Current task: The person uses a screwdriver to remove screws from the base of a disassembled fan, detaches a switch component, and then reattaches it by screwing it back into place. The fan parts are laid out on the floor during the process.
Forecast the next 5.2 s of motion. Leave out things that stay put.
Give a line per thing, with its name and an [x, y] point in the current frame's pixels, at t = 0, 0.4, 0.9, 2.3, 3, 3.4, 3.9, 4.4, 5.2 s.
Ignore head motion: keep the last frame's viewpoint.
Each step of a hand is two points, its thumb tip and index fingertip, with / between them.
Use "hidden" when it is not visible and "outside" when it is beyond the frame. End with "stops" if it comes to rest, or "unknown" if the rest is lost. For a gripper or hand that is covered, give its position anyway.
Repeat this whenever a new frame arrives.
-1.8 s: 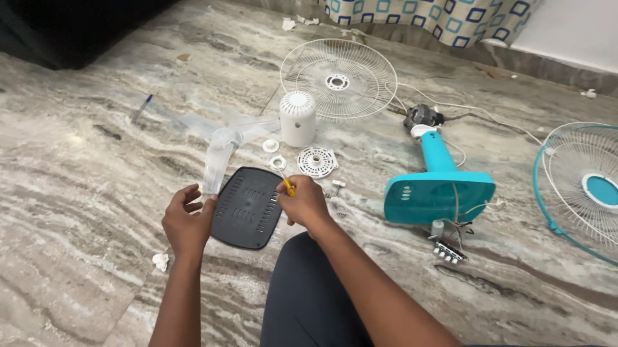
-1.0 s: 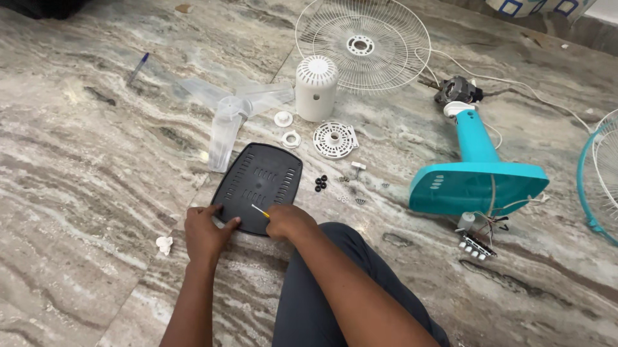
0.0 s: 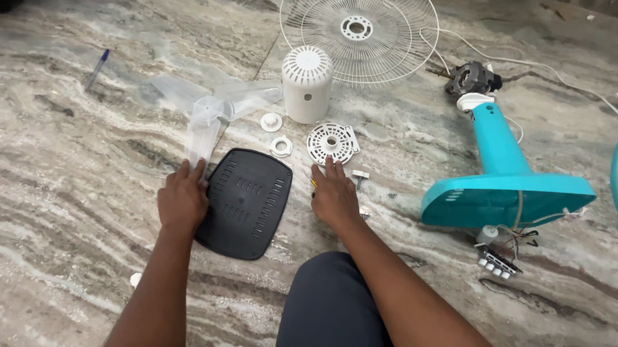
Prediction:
yellow-handled screwdriver: [314, 183] [319, 182] [334, 179] hidden [513, 230] [518, 228] [516, 224] [497, 236] [607, 235]
teal fan base with neck and motor: [505, 188] [505, 188] [505, 188] [559, 216] [527, 194] [533, 188] [505, 188] [512, 179] [533, 178]
black switch assembly with white buttons: [497, 262] [497, 262] [497, 262] [497, 262] [497, 262] [497, 262] [497, 262] [485, 246] [586, 236]
left hand: [204, 184]/[201, 161] [192, 187]/[191, 160] [223, 176]/[213, 148] [457, 229]/[455, 174] [442, 202]/[423, 171] [453, 199]/[421, 169] [424, 198]/[414, 184] [424, 180]/[417, 173] [437, 179]/[423, 169]
right hand: [319, 195]/[315, 165] [324, 196]/[322, 168] [339, 190]/[334, 165] [569, 220]/[567, 204] [501, 239]/[503, 231] [504, 245]/[511, 236] [507, 237]/[518, 230] [470, 252]/[482, 244] [600, 223]/[558, 241]

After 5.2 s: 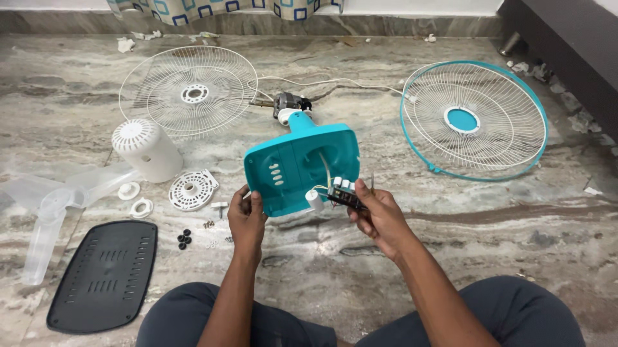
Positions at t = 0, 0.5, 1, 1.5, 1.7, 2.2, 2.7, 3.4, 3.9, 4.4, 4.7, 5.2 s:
yellow-handled screwdriver: [372, 188] [370, 189] [361, 198] [352, 215] [350, 215] [342, 203] [339, 201] [357, 191] [350, 192] [350, 189] [350, 188] [340, 192]
teal fan base with neck and motor: [303, 164] [302, 166] [303, 170] [309, 176] [313, 179] [313, 177] [328, 172] [337, 160] [342, 160] [344, 159] [344, 159] [328, 182]
black switch assembly with white buttons: [345, 195] [340, 195] [326, 209] [330, 232] [334, 234] [316, 213] [316, 201] [324, 186] [324, 187] [322, 186] [321, 186] [311, 193]
left hand: [257, 189]/[255, 185] [255, 192]/[253, 187] [259, 198]/[255, 191] [271, 207]/[266, 198] [276, 211]/[272, 200] [275, 206]/[275, 184] [293, 203]/[288, 180] [300, 197]/[287, 167] [305, 199]/[292, 170] [310, 201]/[299, 173] [310, 199]/[299, 174] [312, 203]/[294, 169]
right hand: [360, 181]/[350, 206] [358, 181]/[351, 206] [337, 196]/[342, 218] [332, 229]/[345, 233] [335, 234]/[346, 225] [318, 226]/[326, 207] [317, 211]/[320, 189] [326, 197]/[335, 178] [323, 196]/[330, 173] [322, 194]/[334, 181] [322, 192]/[331, 182] [314, 200]/[327, 198]

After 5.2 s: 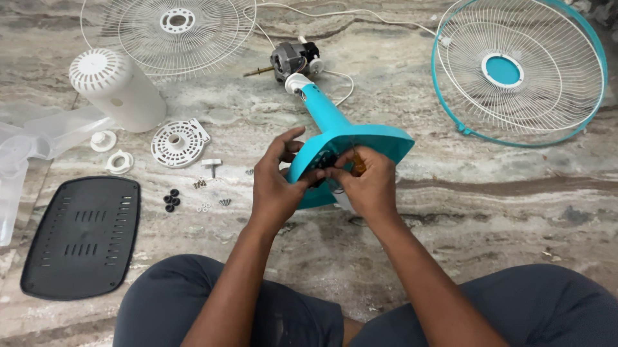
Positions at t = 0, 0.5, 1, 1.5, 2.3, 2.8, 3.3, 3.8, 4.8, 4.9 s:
yellow-handled screwdriver: [357, 161] [357, 167] [362, 168] [426, 161] [412, 155] [404, 160] [400, 162] [415, 161] [395, 193] [393, 193]
teal fan base with neck and motor: [346, 149] [346, 150] [351, 150] [343, 153] [334, 148] [333, 150] [331, 150] [331, 159] [336, 155] [336, 155]
black switch assembly with white buttons: [324, 162] [323, 167] [322, 175] [311, 173] [300, 167] [300, 167] [300, 166] [300, 174] stops
left hand: [325, 173]/[305, 131] [319, 169]/[311, 144] [324, 190]/[310, 156] [314, 186]/[294, 169] [304, 181]/[280, 167] [303, 181]/[279, 168] [304, 180]/[282, 169] [302, 191]/[280, 169] [228, 195]/[226, 191] [228, 194]/[227, 190]
right hand: [326, 168]/[342, 167] [322, 174]/[338, 172] [334, 183]/[344, 171] [411, 173]/[410, 171] [388, 160]/[389, 153] [380, 167]/[383, 156] [377, 168]/[383, 157] [390, 165]/[395, 156] [374, 199]/[376, 189] [373, 200]/[373, 190]

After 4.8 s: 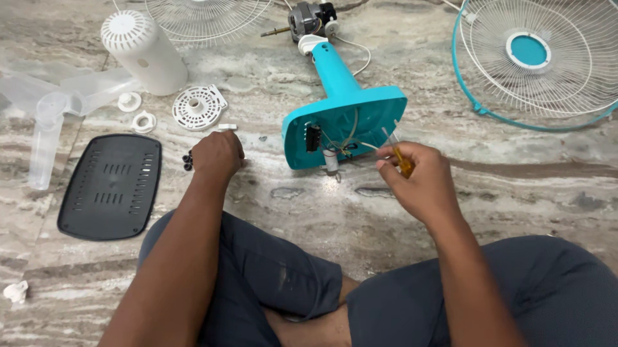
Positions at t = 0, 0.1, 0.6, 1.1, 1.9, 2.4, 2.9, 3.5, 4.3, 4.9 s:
yellow-handled screwdriver: [401, 160] [399, 160] [395, 161] [357, 156] [347, 143] [338, 140] [336, 137] [335, 138] [331, 139] [327, 136]
teal fan base with neck and motor: [344, 120] [344, 120] [344, 120] [344, 120] [344, 120] [343, 113] [341, 111] [342, 112] [342, 110] [343, 107]
small metal screw: hidden hidden hidden hidden [319, 138] [313, 128] [312, 127] [311, 127] [312, 126] hidden
left hand: [241, 163]/[240, 159] [241, 162]/[241, 159] [242, 158]/[242, 156] [296, 149]/[299, 139] [302, 133]/[293, 126] [304, 127]/[294, 104] [297, 121]/[294, 104] [296, 120]/[296, 104] [300, 124]/[298, 105] [299, 124]/[299, 103]
right hand: [380, 165]/[383, 156] [379, 166]/[380, 157] [373, 166]/[374, 159] [334, 155]/[333, 157] [322, 140]/[321, 142] [316, 133]/[316, 134] [314, 131]/[314, 131] [312, 131]/[313, 130] [314, 128]/[315, 132] [315, 122]/[314, 136]

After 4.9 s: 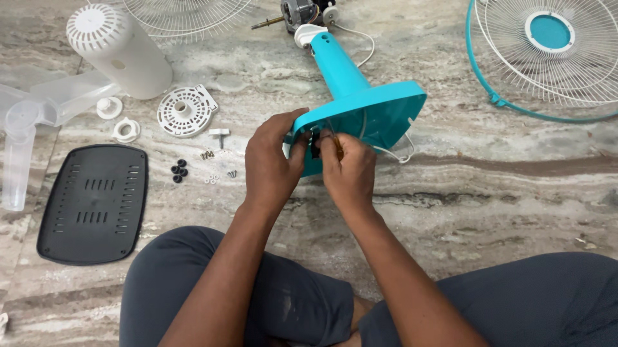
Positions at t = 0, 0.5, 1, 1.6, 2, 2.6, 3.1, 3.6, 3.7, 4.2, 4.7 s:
yellow-handled screwdriver: [337, 147] [330, 137] [329, 142] [365, 159] [364, 180] [356, 174] [356, 175] [355, 176] [357, 175] [351, 174] [350, 172]
black switch assembly with white buttons: [314, 145] [315, 144] [314, 143] [320, 144] [324, 146] stops
left hand: [306, 135]/[306, 112] [306, 135]/[306, 112] [307, 136]/[306, 112] [321, 148]/[307, 112] stops
right hand: [323, 132]/[322, 147] [323, 132]/[329, 150] [321, 137]/[330, 150] [356, 165]/[362, 137] [361, 186]/[368, 174] [353, 177]/[361, 169] [352, 178]/[360, 171] [350, 177]/[357, 168] [351, 174]/[358, 165] [340, 178]/[356, 164] [345, 172]/[348, 170]

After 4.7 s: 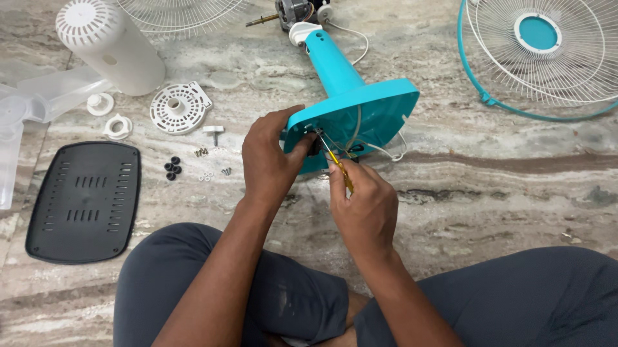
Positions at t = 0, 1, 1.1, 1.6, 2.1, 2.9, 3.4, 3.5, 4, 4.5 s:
right hand: [334, 167]/[338, 165] [333, 163]/[348, 151] [329, 169]/[345, 157] [333, 167]/[339, 157] [334, 176]/[339, 162] [336, 163]/[341, 157] [335, 176]/[340, 165] [334, 176]/[339, 164] [341, 160]/[340, 171] [332, 173]/[340, 160]

